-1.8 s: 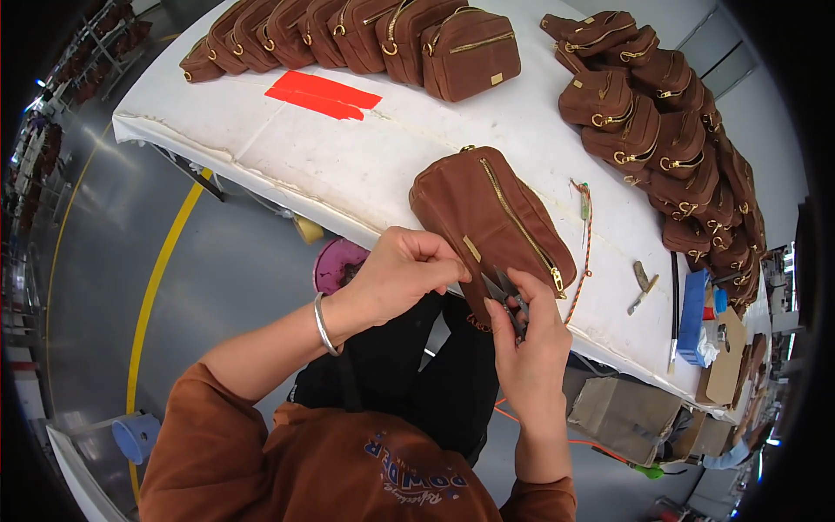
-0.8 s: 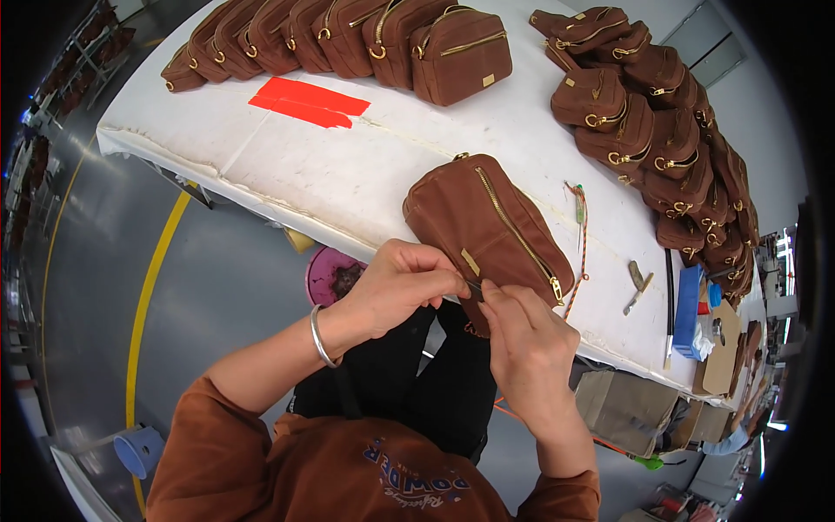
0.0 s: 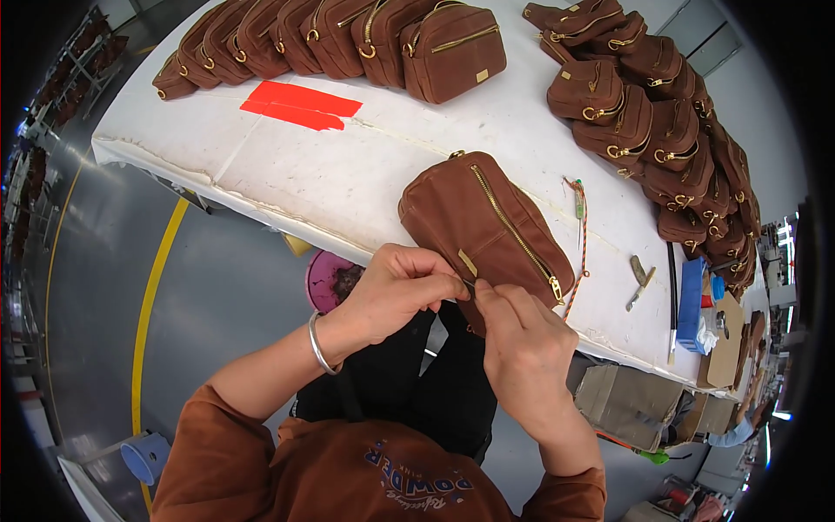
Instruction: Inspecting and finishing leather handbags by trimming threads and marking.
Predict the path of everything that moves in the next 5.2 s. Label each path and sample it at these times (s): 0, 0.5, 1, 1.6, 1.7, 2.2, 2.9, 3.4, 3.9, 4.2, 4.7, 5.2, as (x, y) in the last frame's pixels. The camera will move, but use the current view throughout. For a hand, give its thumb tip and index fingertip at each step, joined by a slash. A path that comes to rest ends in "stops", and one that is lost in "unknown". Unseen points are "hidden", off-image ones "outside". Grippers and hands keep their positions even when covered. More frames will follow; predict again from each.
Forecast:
metal thread snips: (471, 287) (473, 289) (472, 288) (473, 282) (473, 281) (470, 279) (515, 298) (579, 322) (540, 325) (528, 322) (516, 310) (490, 320)
left hand: (458, 284)/(466, 294) (458, 285)/(467, 294) (458, 285)/(467, 294) (449, 278)/(459, 291) (449, 276)/(461, 288) (449, 278)/(462, 291) (392, 287)/(400, 290) (358, 287)/(352, 279) (452, 270)/(450, 255) (454, 256)/(446, 251) (441, 269)/(442, 260) (447, 263)/(439, 274)
right hand: (490, 306)/(487, 289) (491, 306)/(488, 283) (491, 304)/(487, 281) (490, 295)/(489, 278) (489, 293)/(488, 276) (488, 300)/(484, 271) (503, 300)/(513, 279) (553, 291)/(555, 294) (512, 305)/(519, 301) (500, 305)/(509, 300) (497, 305)/(508, 271) (490, 328)/(485, 274)

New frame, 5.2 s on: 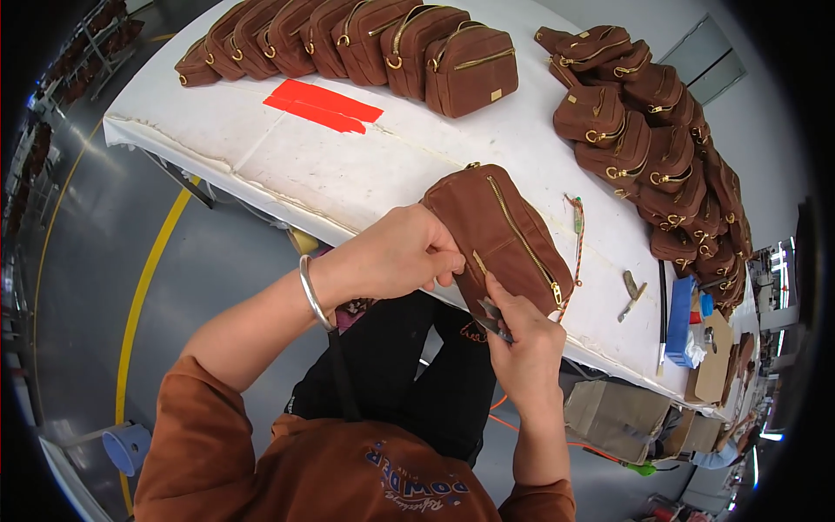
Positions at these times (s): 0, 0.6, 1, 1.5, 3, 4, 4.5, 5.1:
brown leather handbag with gold zippers: (497, 241) (496, 241) (496, 241) (494, 240) (495, 250) (519, 261) (485, 250) (482, 229)
metal thread snips: (494, 320) (496, 312) (487, 288) (477, 275) (580, 319) (599, 292) stops
left hand: (459, 263)/(449, 274) (455, 268)/(454, 273) (456, 272)/(459, 277) (457, 272)/(461, 277) (461, 249)/(456, 267) (484, 252)/(491, 241) (516, 216)/(513, 204) (508, 174)/(483, 164)
right hand: (494, 328)/(492, 276) (482, 323)/(508, 274) (491, 302)/(500, 275) (490, 295)/(490, 271) (569, 317)/(586, 299) outside outside (511, 350)/(517, 316)

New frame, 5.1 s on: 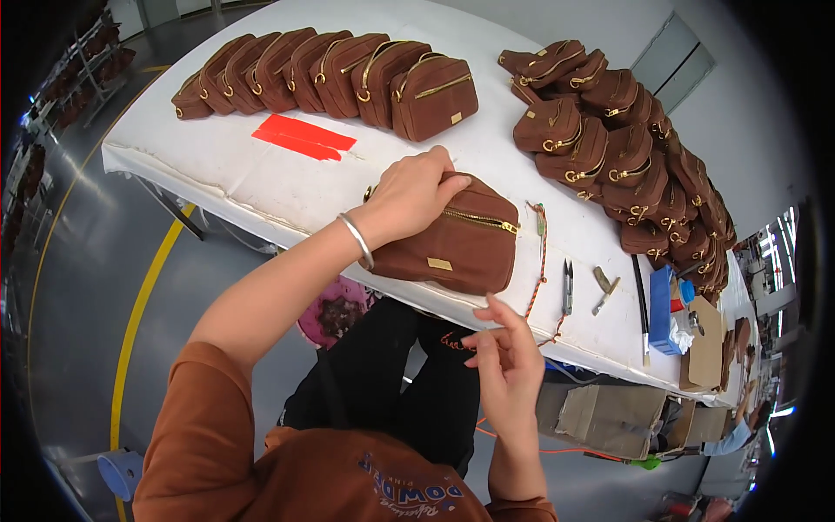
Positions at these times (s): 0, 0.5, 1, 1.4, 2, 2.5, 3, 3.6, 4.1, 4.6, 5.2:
brown leather handbag with gold zippers: (446, 235) (448, 262) (426, 271) (419, 268) (418, 284) (424, 289) (426, 279) (420, 289) (418, 287) (360, 309) (343, 323)
left hand: (466, 185)/(444, 179) (436, 254)/(420, 252) (389, 285)/(374, 278) (389, 289)/(372, 276) (397, 250)/(400, 220) (401, 240)/(399, 243) (346, 283)/(349, 272) (373, 241)/(373, 234) (365, 305)/(361, 296) (333, 299)/(385, 262) (319, 308)/(342, 273)
right hand: (479, 338)/(481, 305) (457, 266)/(503, 222) (423, 303)/(453, 242) (428, 290)/(447, 243) (445, 286)/(445, 257) (457, 258)/(455, 235) (457, 266)/(461, 240) (448, 284)/(450, 256) (448, 277)/(454, 248) (391, 332)/(398, 277) (415, 304)/(408, 282)

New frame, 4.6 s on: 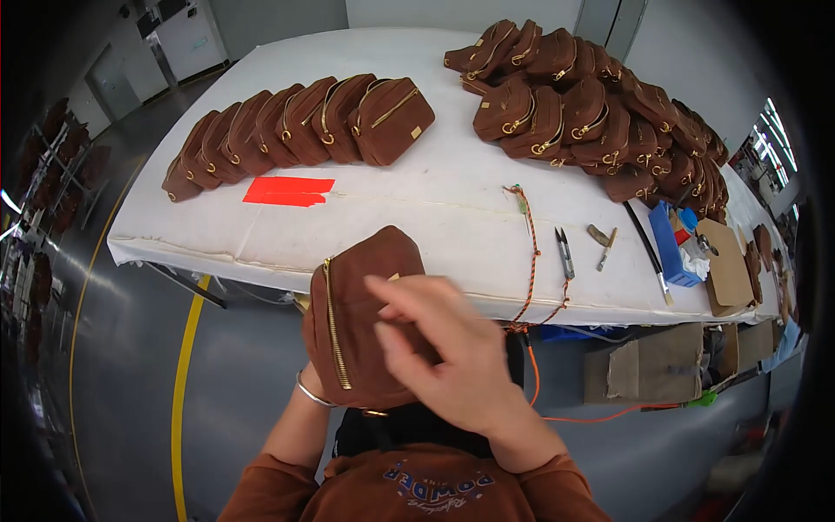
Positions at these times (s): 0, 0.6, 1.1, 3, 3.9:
brown leather handbag with gold zippers: (365, 320) (361, 340) (382, 338) (447, 329) (436, 338)
left hand: (341, 317)/(378, 276) (338, 333)/(351, 298) (361, 333)/(372, 295) (388, 301)/(422, 289) (402, 303)/(418, 300)
right hand: (388, 329)/(378, 280) (417, 306)/(408, 290) (457, 304)/(438, 311) (494, 290)/(490, 269) (487, 294)/(479, 275)

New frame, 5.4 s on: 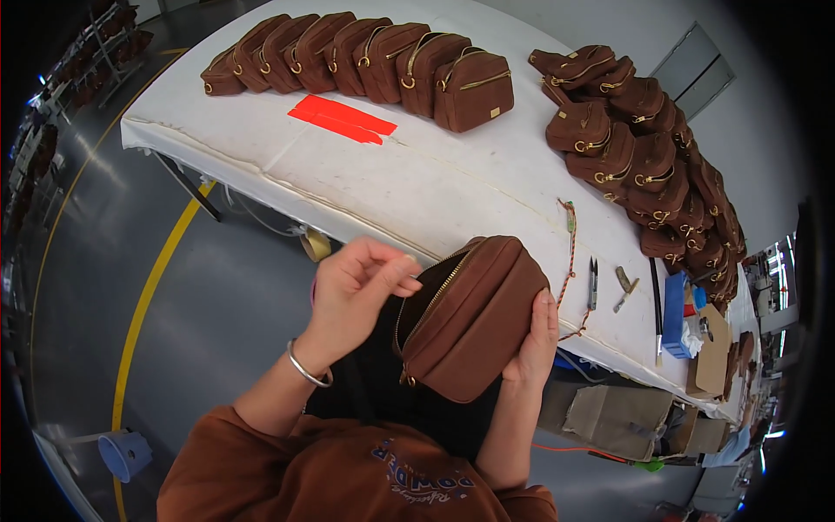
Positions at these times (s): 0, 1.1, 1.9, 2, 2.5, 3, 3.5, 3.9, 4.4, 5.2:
brown leather handbag with gold zippers: (472, 317) (488, 256) (517, 227) (517, 219) (505, 229) (506, 231) (507, 239) (486, 280) (475, 289) (469, 328)
left hand: (402, 260)/(402, 260) (446, 218)/(459, 252) (487, 193)/(507, 204) (475, 166)/(503, 180) (470, 207)/(487, 221) (470, 212)/(484, 226) (463, 221)/(482, 229) (466, 274)/(480, 249) (475, 276)/(480, 253) (457, 316)/(464, 295)
right hand: (546, 293)/(536, 279) (546, 300)/(554, 259) (569, 251)/(574, 219) (557, 258)/(565, 219) (540, 241)/(532, 242) (546, 245)/(532, 242) (535, 269)/(535, 253) (491, 330)/(522, 280) (486, 334)/(507, 286) (565, 242)/(573, 236)

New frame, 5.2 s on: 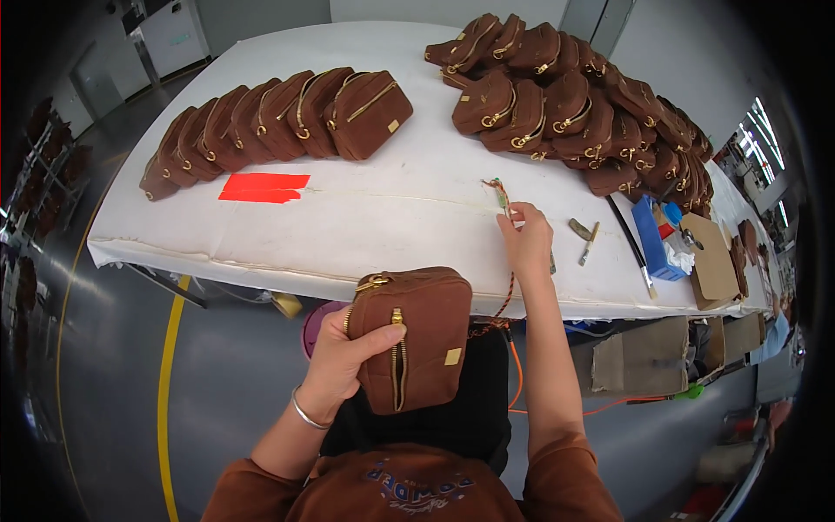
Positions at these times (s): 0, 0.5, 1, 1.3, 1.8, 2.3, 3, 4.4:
brown leather handbag with gold zippers: (411, 337) (413, 334) (419, 331) (421, 333) (421, 331) (424, 342) hidden (429, 334)
pen-shaped thread burner with orange cord: (502, 197) (534, 211) (497, 334) (493, 337) (460, 374) (494, 342) (489, 331) (495, 353)
left hand: (395, 330)/(398, 309) (409, 338)/(411, 313) (421, 343)/(423, 315) (425, 348)/(426, 319) (426, 342)/(429, 318) (429, 347)/(433, 321) unknown
right hand: (503, 220)/(511, 211) (518, 240)/(511, 225) (448, 329)/(463, 319) (442, 333)/(457, 325) (434, 328)/(445, 329) (452, 334)/(469, 331) (447, 343)/(463, 335) (452, 342)/(474, 340)

